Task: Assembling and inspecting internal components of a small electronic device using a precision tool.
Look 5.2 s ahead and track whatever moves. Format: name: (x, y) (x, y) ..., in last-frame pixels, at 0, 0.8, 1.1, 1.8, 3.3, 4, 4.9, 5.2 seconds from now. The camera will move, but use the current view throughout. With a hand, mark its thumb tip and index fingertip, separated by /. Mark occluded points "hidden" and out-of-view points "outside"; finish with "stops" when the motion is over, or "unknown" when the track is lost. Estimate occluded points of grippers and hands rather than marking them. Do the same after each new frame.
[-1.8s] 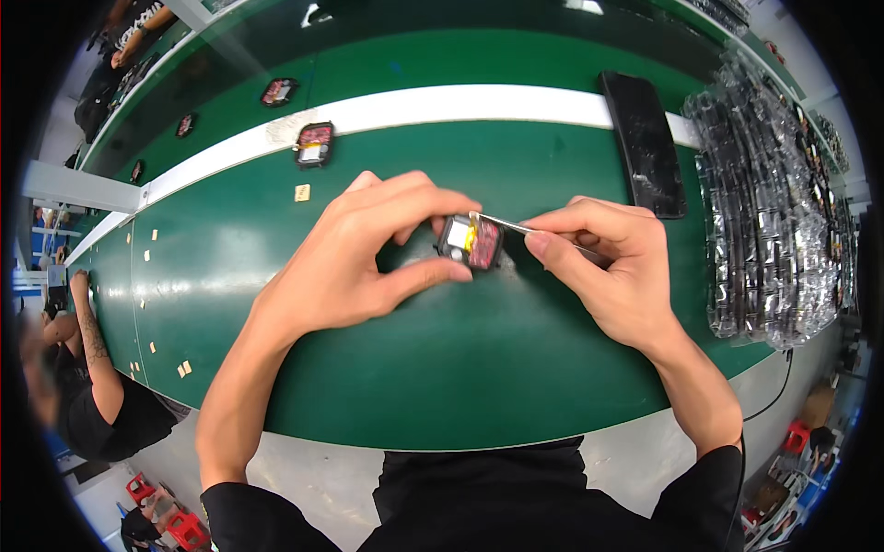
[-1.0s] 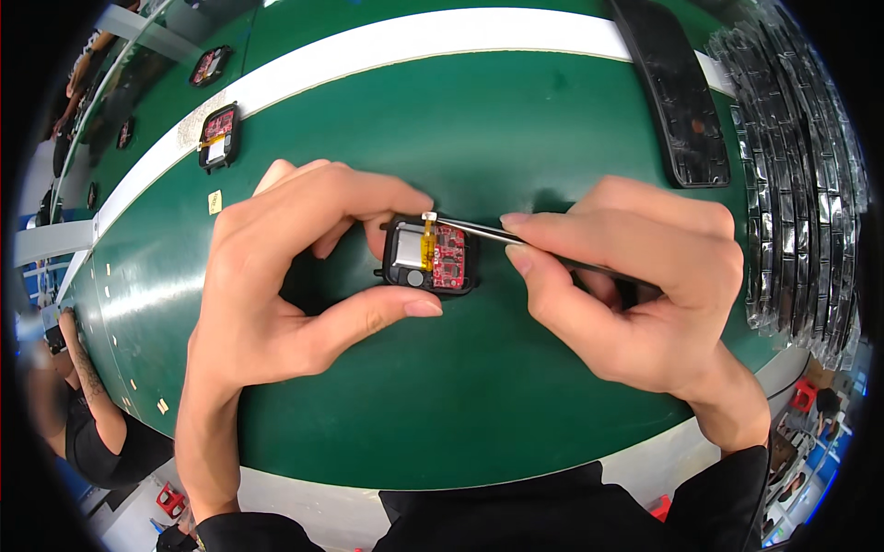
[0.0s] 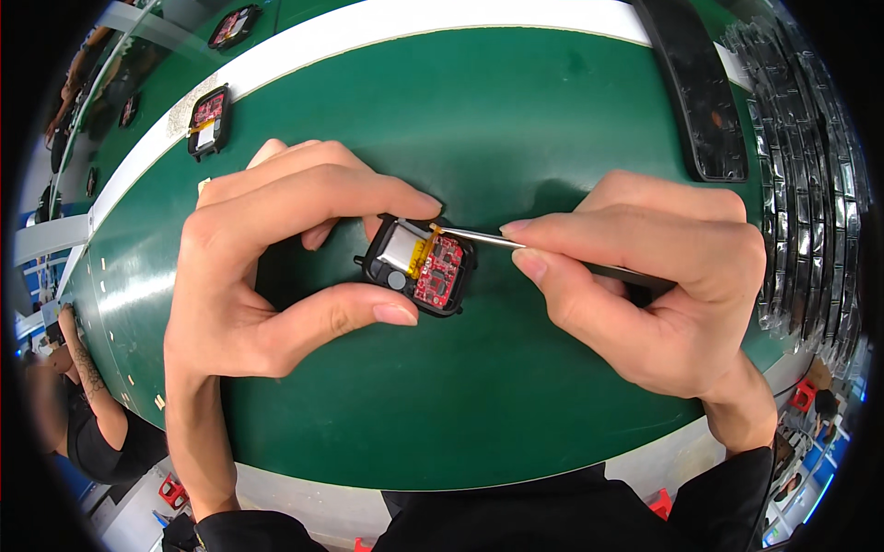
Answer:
metal tweezers: (552, 257) (548, 268) (568, 233) (545, 159) (593, 141) (575, 183) (548, 260) (538, 256)
open black smartwatch case with red board: (418, 264) (422, 270) (419, 255) (638, 70) hidden hidden hidden hidden
open black smartwatch case with red board: (233, 26) (233, 26) (233, 26) (233, 26) (394, 3) (411, 206) (425, 263) (426, 259)
left hand: (412, 350)/(395, 207) (422, 343)/(404, 226) (400, 321)/(400, 209) (646, 201)/outside (404, 58)/outside (393, 259)/(398, 155) (409, 340)/(397, 209) (411, 337)/(392, 207)
right hand: (549, 257)/(528, 234) (543, 264)/(518, 243) (554, 244)/(530, 218) (519, 161)/(502, 136) (580, 139)/(565, 120) (564, 192)/(547, 162) (544, 260)/(524, 233) (541, 262)/(516, 221)

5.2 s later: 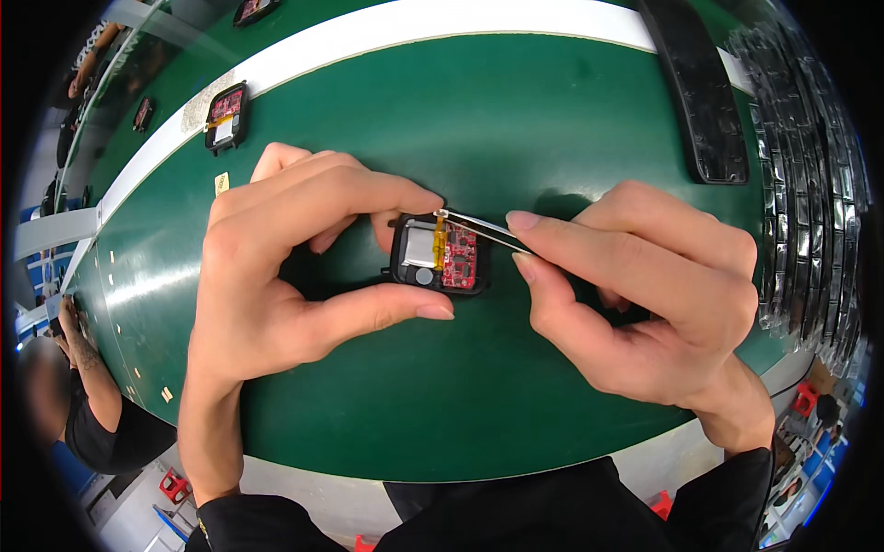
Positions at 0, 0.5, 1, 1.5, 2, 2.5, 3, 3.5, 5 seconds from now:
metal tweezers: (546, 253) (546, 262) (543, 269) (545, 274) (562, 229) (553, 180) (528, 199) (546, 192) (560, 244)
open black smartwatch case with red board: (439, 254) (426, 266) (428, 277) (433, 277) (421, 273) (742, 99) hidden hidden hidden
open black smartwatch case with red board: (256, 8) (256, 8) (256, 8) (256, 8) (256, 8) (256, 8) outside outside (445, 245)
left hand: (422, 330)/(406, 204) (399, 357)/(400, 212) (416, 364)/(405, 225) (421, 352)/(410, 237) (408, 312)/(409, 226) (723, 170)/(738, 33) unknown
right hand: (548, 259)/(526, 219) (541, 259)/(520, 237) (540, 266)/(519, 250) (540, 270)/(519, 254) (546, 226)/(533, 204) (532, 177)/(517, 159) (524, 209)/(504, 186) (528, 203)/(511, 180) (548, 245)/(532, 231)

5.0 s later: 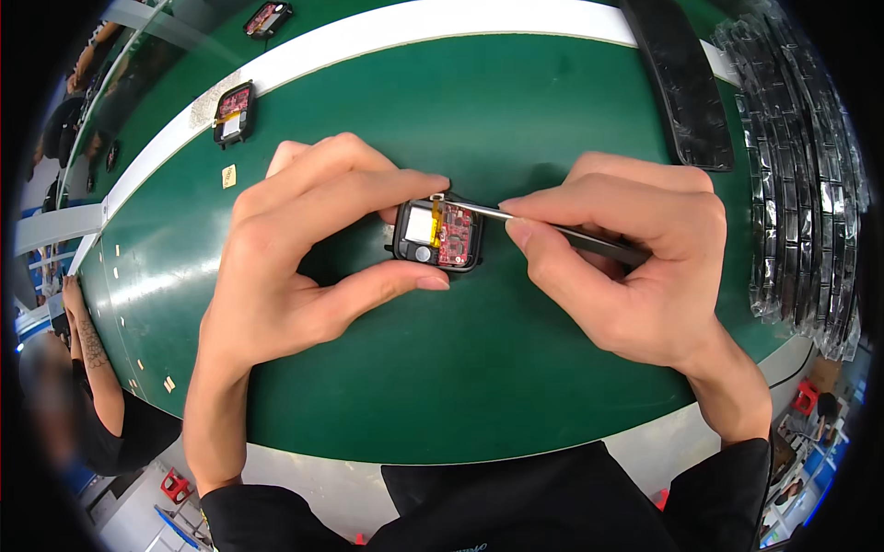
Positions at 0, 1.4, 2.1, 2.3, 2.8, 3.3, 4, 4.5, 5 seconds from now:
metal tweezers: (544, 228) (545, 242) (546, 242) (542, 250) (554, 214) (536, 170) (524, 159) (579, 143) (580, 164)
open black smartwatch case with red board: (438, 233) (426, 249) (426, 251) (426, 250) (415, 237) (427, 187) hidden hidden hidden
open black smartwatch case with red board: (268, 19) (268, 19) (268, 19) (268, 19) (268, 19) (268, 19) (268, 19) outside (414, 177)
left hand: (425, 293)/(422, 185) (421, 322)/(407, 196) (426, 314)/(410, 208) (427, 313)/(412, 210) (413, 287)/(416, 206) (474, 256)/(479, 125) unknown
right hand: (533, 230)/(517, 216) (541, 240)/(519, 226) (540, 238)/(518, 228) (537, 245)/(515, 236) (539, 220)/(523, 204) (521, 168)/(511, 157) (517, 162)/(503, 143) (566, 138)/(559, 122) (563, 158)/(545, 137)

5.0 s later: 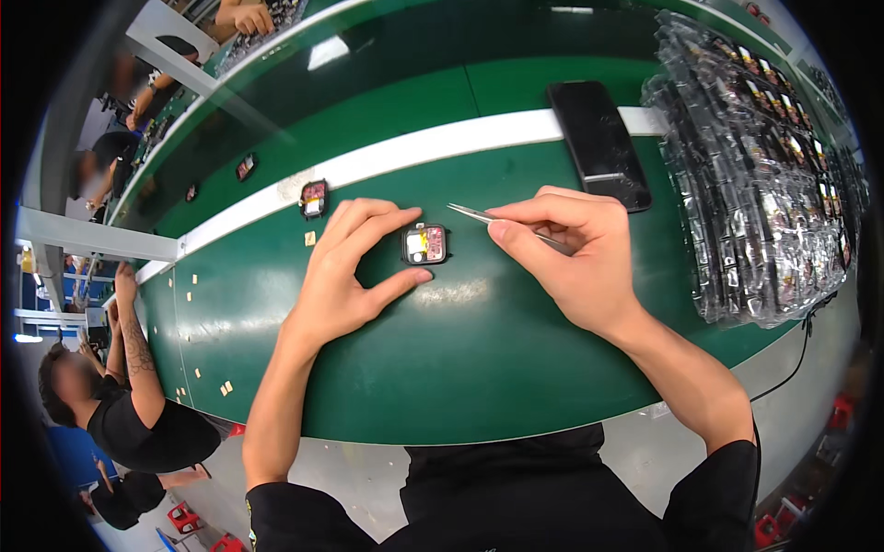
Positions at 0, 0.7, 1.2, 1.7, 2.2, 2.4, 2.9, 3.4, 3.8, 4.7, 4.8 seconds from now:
metal tweezers: (511, 228) (503, 279) (501, 275) (495, 280) (501, 285) (500, 286) (493, 287) (497, 247) (493, 243) (486, 234) (489, 234)
open black smartwatch case with red board: (425, 244) (442, 289) (439, 284) (433, 291) (432, 295) (432, 296) (431, 295) (430, 286) (593, 239) hidden hidden
open black smartwatch case with red board: (246, 167) (246, 167) (246, 167) (246, 167) (246, 167) (246, 167) (246, 167) (246, 167) (246, 167) (335, 120) (335, 122)
left hand: (418, 280)/(418, 216) (435, 330)/(429, 261) (432, 330)/(420, 253) (420, 335)/(414, 261) (422, 335)/(417, 265) (426, 336)/(417, 266) (426, 330)/(420, 270) (428, 316)/(431, 261) (596, 295)/(605, 185) (340, 138)/(343, 117) (341, 135)/(354, 109)
right hand: (500, 226)/(489, 216) (505, 279)/(491, 269) (507, 278)/(484, 256) (499, 280)/(477, 263) (501, 287)/(482, 273) (499, 288)/(480, 274) (501, 287)/(479, 275) (486, 245)/(478, 237) (486, 235)/(482, 223) (481, 240)/(473, 227) (484, 237)/(475, 227)

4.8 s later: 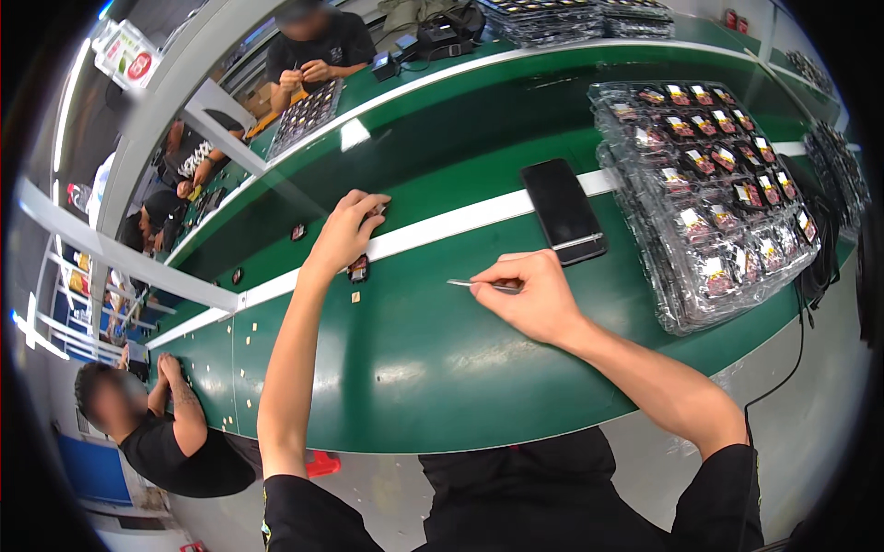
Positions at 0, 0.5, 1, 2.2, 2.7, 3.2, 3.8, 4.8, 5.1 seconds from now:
metal tweezers: (485, 286) (499, 275) (496, 310) (492, 321) (495, 323) (494, 326) (494, 329) (499, 299) (501, 288)
open black smartwatch case with red board: (374, 210) (447, 318) (446, 328) (445, 334) (446, 335) (446, 339) (447, 338) (759, 240) hidden
left hand: (379, 218)/(388, 198) (456, 347)/(443, 294) (444, 358)/(442, 309) (439, 369)/(437, 312) (440, 369)/(437, 314) (444, 370)/(439, 319) (445, 369)/(441, 320) (725, 280)/(748, 217) (691, 184)/(697, 159)
right hand: (480, 288)/(475, 281) (492, 278)/(489, 272) (498, 315)/(487, 304) (493, 323)/(478, 313) (496, 326)/(481, 316) (496, 328)/(479, 320) (495, 327)/(479, 322) (461, 291)/(466, 278) (476, 294)/(476, 286)

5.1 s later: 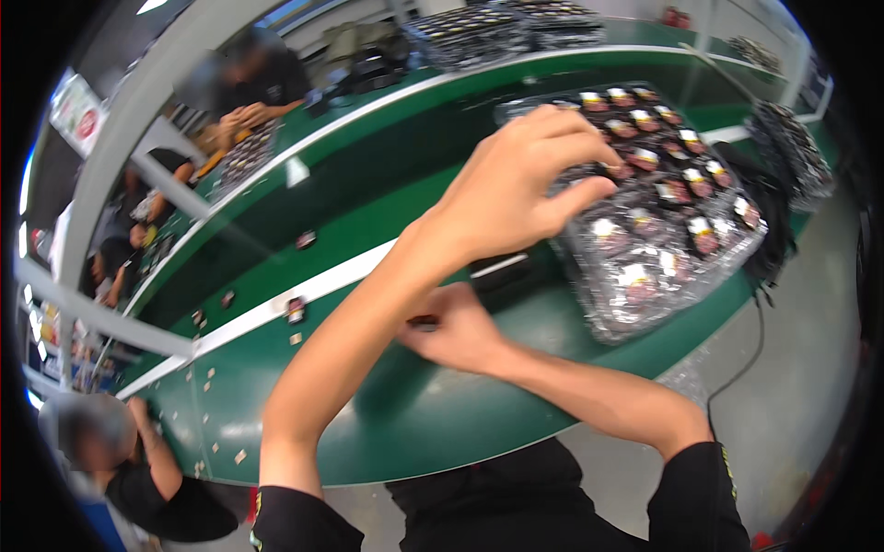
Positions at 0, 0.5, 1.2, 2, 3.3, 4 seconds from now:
metal tweezers: (421, 322) (404, 322) (411, 317) (414, 355) (413, 360) (411, 348)
open black smartwatch case with red board: (307, 239) (299, 242) (353, 362) (379, 371) stops
left hand: (590, 194)/(595, 167) (315, 249)/(311, 228) (374, 386)/(364, 340) (380, 402)/(371, 353) (372, 406)/(363, 356) (373, 397)/(367, 358)
right hand: (397, 330)/(398, 323) (398, 327)/(396, 321) (407, 322)/(403, 316) (416, 356)/(402, 350) (415, 361)/(399, 355) (407, 350)/(397, 343)

